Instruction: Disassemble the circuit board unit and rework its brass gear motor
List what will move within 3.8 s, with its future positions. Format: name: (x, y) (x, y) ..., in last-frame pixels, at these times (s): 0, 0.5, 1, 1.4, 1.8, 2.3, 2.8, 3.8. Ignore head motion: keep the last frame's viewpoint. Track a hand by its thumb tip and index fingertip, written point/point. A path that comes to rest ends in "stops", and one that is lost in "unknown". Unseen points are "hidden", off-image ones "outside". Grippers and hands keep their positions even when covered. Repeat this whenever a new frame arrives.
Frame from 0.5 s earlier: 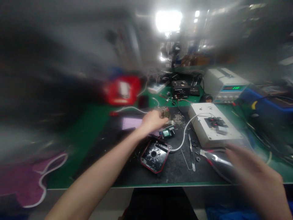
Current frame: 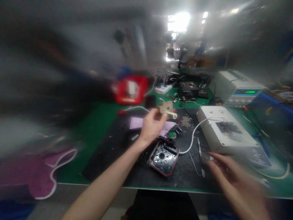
brass gear motor assembly: (168, 111) (158, 107) (145, 113) (144, 129) (145, 139) (140, 138) (150, 155) (146, 156)
black housing with red rim: (163, 158) (161, 159) (178, 146) (184, 138) (181, 138) (181, 138) hidden hidden
green circuit board: (173, 133) (166, 132) (163, 134) (161, 136) (165, 139) (167, 137) (173, 141) (165, 150)
left hand: (166, 114)/(164, 113) (156, 114)/(154, 112) (144, 119)/(143, 117) (144, 135)/(143, 133) (145, 146)/(142, 145) (141, 145)/(136, 147) (152, 157)/(147, 159) (134, 167)/(138, 154)
right hand: (211, 166)/(211, 157) (163, 172)/(175, 145) (188, 155)/(187, 130) (194, 143)/(189, 129) (160, 160)/(171, 141) (164, 147)/(171, 128) (179, 153)/(171, 141) (162, 173)/(163, 161)

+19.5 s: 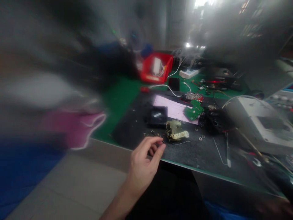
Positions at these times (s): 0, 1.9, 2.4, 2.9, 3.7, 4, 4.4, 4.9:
brass gear motor assembly: (176, 131) (172, 129) (174, 130) (183, 132) (179, 128) (177, 128) (185, 126) (207, 139)
left hand: (162, 148)/(163, 143) (171, 141)/(166, 137) (174, 141)/(169, 139) (177, 139)/(177, 133) (167, 127)/(173, 119) (165, 140)/(164, 134) (174, 144)/(173, 137) (166, 136)/(167, 135)

